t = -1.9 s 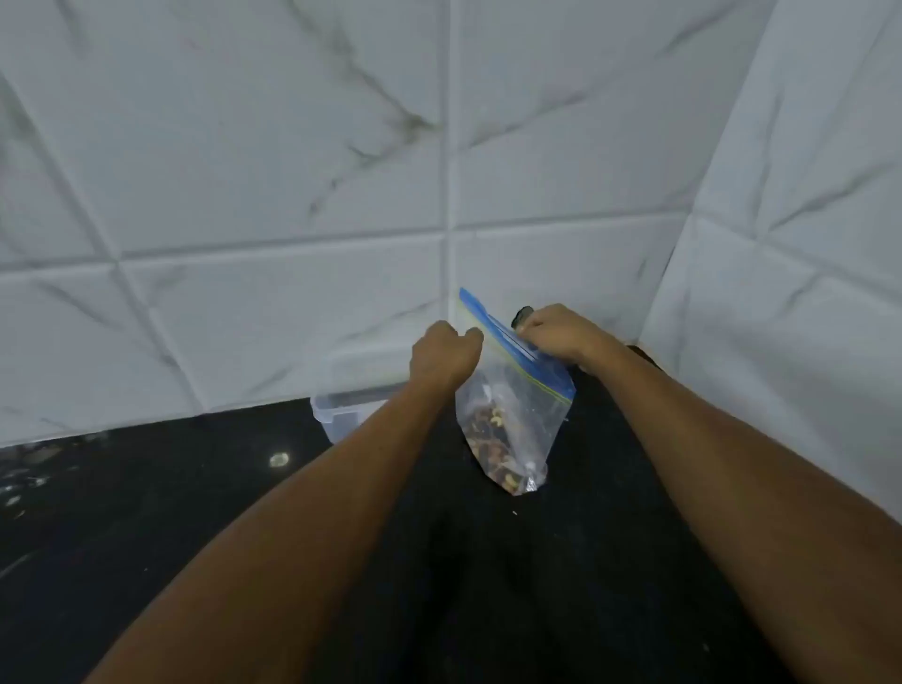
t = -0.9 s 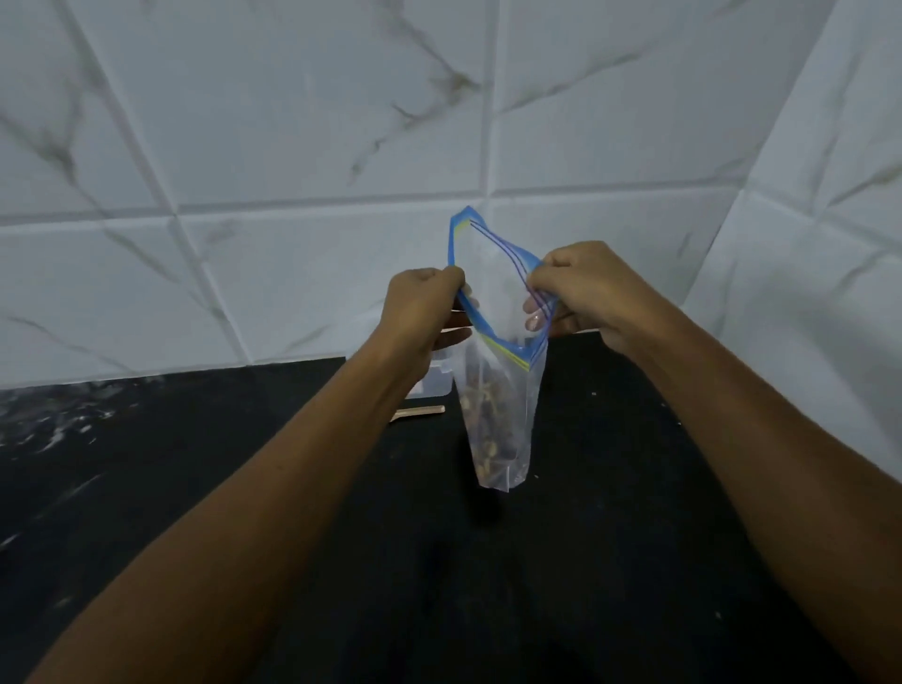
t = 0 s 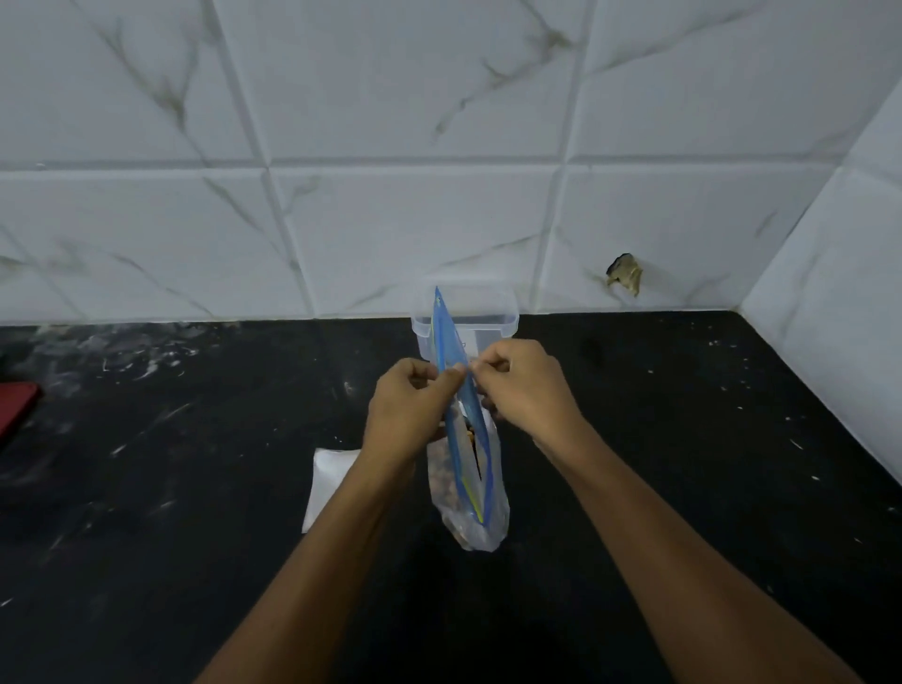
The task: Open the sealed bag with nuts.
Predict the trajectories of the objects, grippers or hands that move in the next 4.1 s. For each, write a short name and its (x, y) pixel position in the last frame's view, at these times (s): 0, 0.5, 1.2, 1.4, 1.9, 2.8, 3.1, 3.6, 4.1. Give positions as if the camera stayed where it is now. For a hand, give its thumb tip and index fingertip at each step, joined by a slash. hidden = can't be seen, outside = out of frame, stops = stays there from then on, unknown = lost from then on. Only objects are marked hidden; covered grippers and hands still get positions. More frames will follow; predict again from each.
blue-zip bag of nuts: (468, 444) (470, 425) (473, 459) (473, 469) (483, 450) (475, 448) (482, 465) (489, 468) (486, 457)
left hand: (457, 363)/(447, 378) (431, 367)/(451, 380) (421, 373)/(420, 385) (436, 391)/(424, 405) (408, 351)/(446, 374) (417, 444)/(407, 412) (409, 422)/(408, 406) (460, 428)/(417, 439) (419, 439)/(439, 426)
right hand: (468, 357)/(468, 373) (504, 368)/(490, 371) (513, 369)/(518, 370) (506, 393)/(507, 400) (540, 353)/(521, 371) (538, 374)/(516, 398) (570, 419)/(542, 419) (532, 394)/(533, 383) (547, 379)/(532, 396)

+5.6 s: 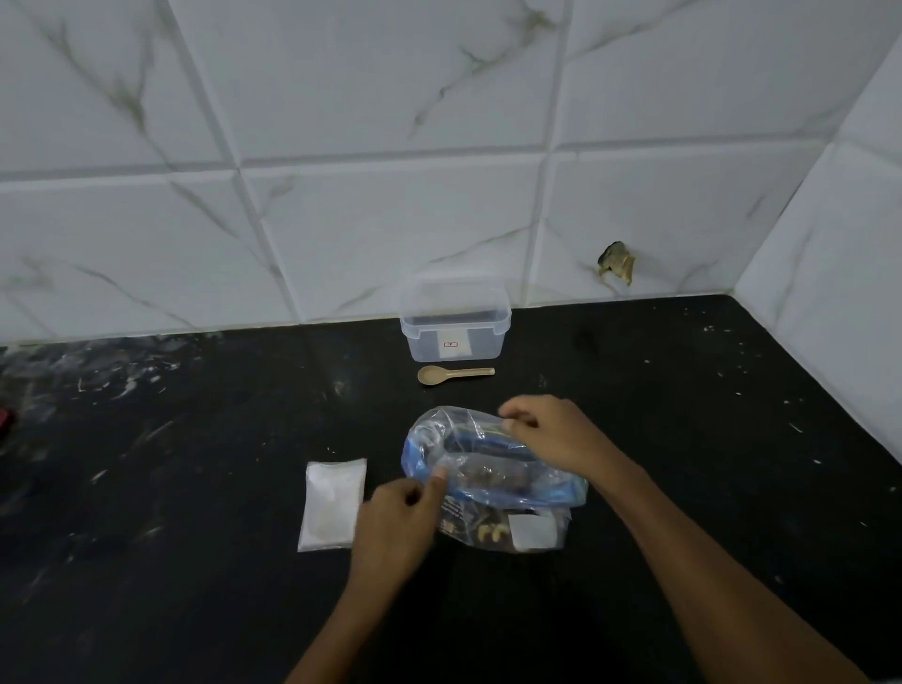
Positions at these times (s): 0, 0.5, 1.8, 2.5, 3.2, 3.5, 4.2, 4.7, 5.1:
blue-zip bag of nuts: (493, 479) (499, 483) (496, 487) (506, 499) (507, 484) (502, 492) (498, 491) (503, 477) (509, 487)
left hand: (442, 469)/(442, 509) (471, 451)/(486, 457) (445, 412)/(440, 423) (480, 476)/(475, 490) (431, 442)/(429, 455) (466, 478)/(432, 477) (478, 467)/(448, 479) (437, 445)/(448, 441) (484, 462)/(491, 448)
right hand: (504, 422)/(495, 421) (506, 409)/(494, 440) (553, 441)/(535, 442) (514, 429)/(516, 457) (576, 441)/(568, 447) (522, 447)/(525, 452) (491, 437)/(498, 442) (562, 421)/(543, 438) (547, 430)/(541, 424)

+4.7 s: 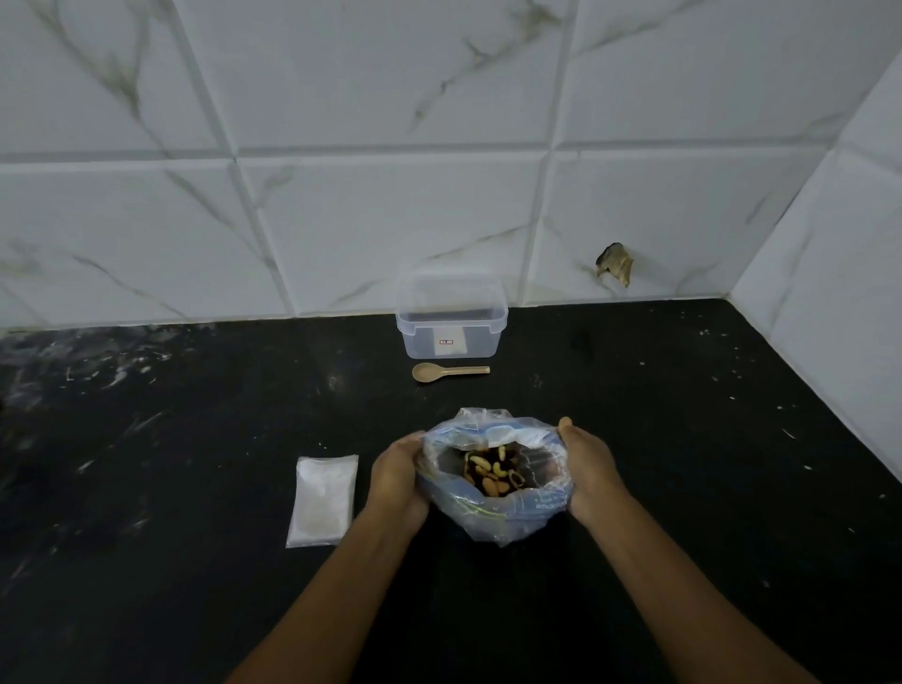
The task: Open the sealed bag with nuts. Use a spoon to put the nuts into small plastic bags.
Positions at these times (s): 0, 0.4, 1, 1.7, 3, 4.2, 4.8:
small clear plastic bag: hidden hidden hidden hidden hidden (324, 502) (321, 479)
left hand: (429, 443)/(441, 439) (477, 461)/(484, 448) (481, 496)/(476, 478) (487, 477)/(477, 478) (439, 459)/(441, 449) (289, 494)/(288, 492) (300, 435)/(314, 461)
right hand: (556, 422)/(536, 439) (540, 431)/(534, 424) (522, 459)/(515, 450) (526, 473)/(529, 457) (487, 449)/(489, 437) (340, 505)/(344, 504) (336, 486)/(339, 487)

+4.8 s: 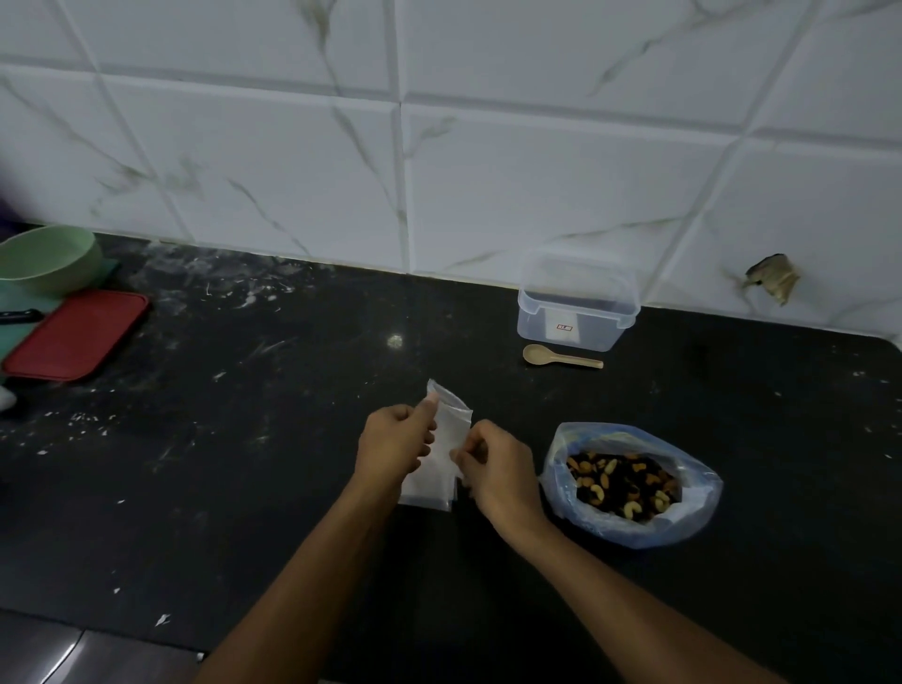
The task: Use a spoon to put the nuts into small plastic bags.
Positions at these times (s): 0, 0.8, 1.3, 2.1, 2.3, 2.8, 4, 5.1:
small wooden spoon: (558, 358) (558, 358) (558, 358) (558, 358) (558, 358) (557, 356) (660, 494) (692, 410)
small clear plastic bag: (443, 440) (563, 423) (586, 418) (580, 414) (554, 397) (545, 392) (594, 482) (609, 431)
left hand: (429, 393)/(436, 421) (564, 403)/(561, 424) (582, 408)/(569, 428) (604, 442)/(590, 381) (589, 419)/(561, 366) (574, 412)/(555, 360) (621, 502)/(615, 442) (640, 453)/(615, 399)
right hand: (453, 449)/(459, 452) (564, 389)/(561, 410) (595, 401)/(600, 403) (579, 380)/(589, 393) (594, 337)/(596, 355) (574, 356)/(571, 359) (666, 518)/(668, 494) (733, 424)/(715, 420)

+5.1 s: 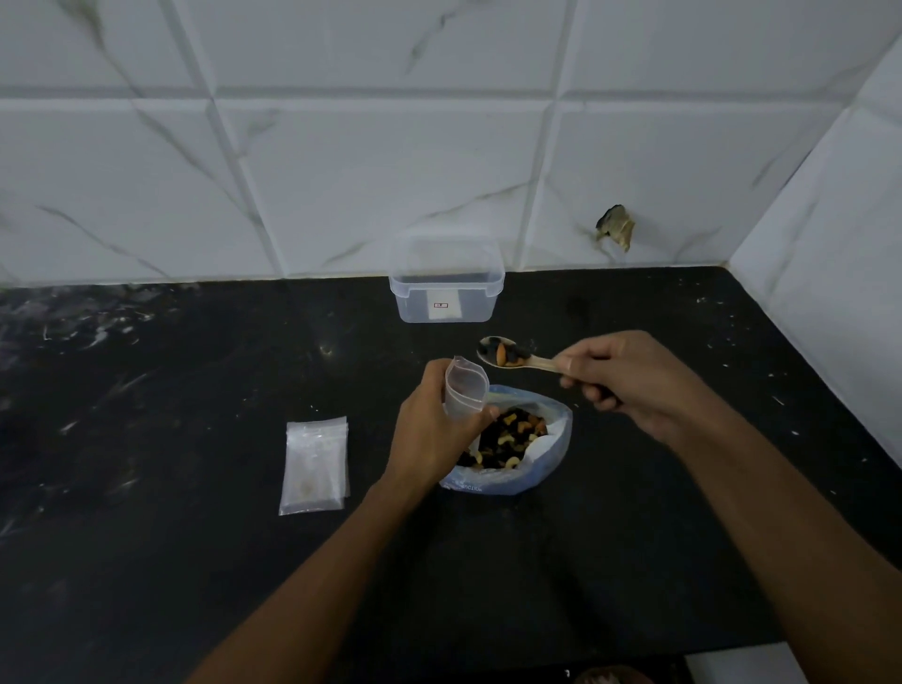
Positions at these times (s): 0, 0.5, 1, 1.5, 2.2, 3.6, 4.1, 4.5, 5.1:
small wooden spoon: (527, 360) (497, 374) (523, 431) (500, 443) (519, 356) (504, 435) (524, 417) (503, 375) (535, 382)
small clear plastic bag: (467, 395) (476, 386) (449, 409) (449, 406) (463, 392) (451, 401) (452, 405) (466, 391) (452, 394)
left hand: (496, 410)/(467, 364) (509, 394)/(476, 360) (481, 417)/(454, 377) (482, 415)/(456, 373) (494, 404)/(463, 360) (483, 408)/(457, 369) (484, 414)/(459, 374) (497, 399)/(471, 362) (486, 400)/(461, 368)
right hand: (562, 366)/(548, 365) (529, 417)/(527, 413) (535, 428)/(529, 427) (513, 437)/(502, 440) (554, 356)/(542, 360) (519, 431)/(508, 438) (551, 424)/(540, 422) (537, 376)/(526, 383) (558, 391)/(552, 392)

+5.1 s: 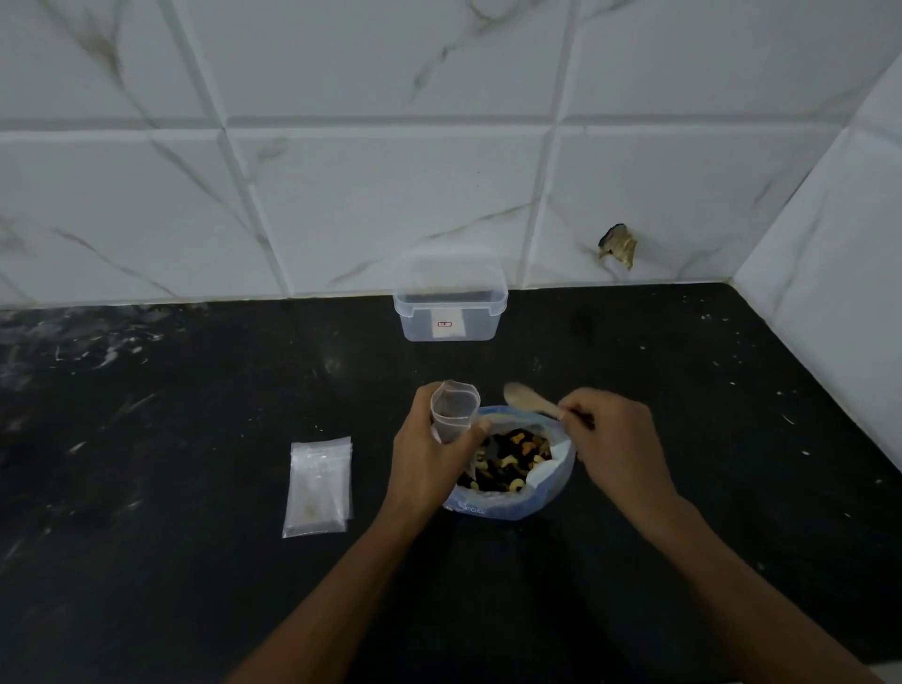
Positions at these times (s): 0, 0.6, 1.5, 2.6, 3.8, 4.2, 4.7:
small wooden spoon: (538, 403) (503, 467) (517, 387) (523, 464) (517, 393) (500, 400) (526, 464)
left hand: (489, 422)/(464, 390) (486, 442)/(463, 403) (496, 425)/(469, 386) (487, 439)/(465, 401) (497, 423)/(473, 387) (505, 424)/(476, 389) (476, 426)/(444, 389)
right hand: (562, 412)/(556, 414) (517, 463)/(507, 466) (552, 394)/(538, 398) (534, 465)/(526, 461) (553, 397)/(541, 400) (524, 436)/(526, 432) (552, 470)/(543, 477)

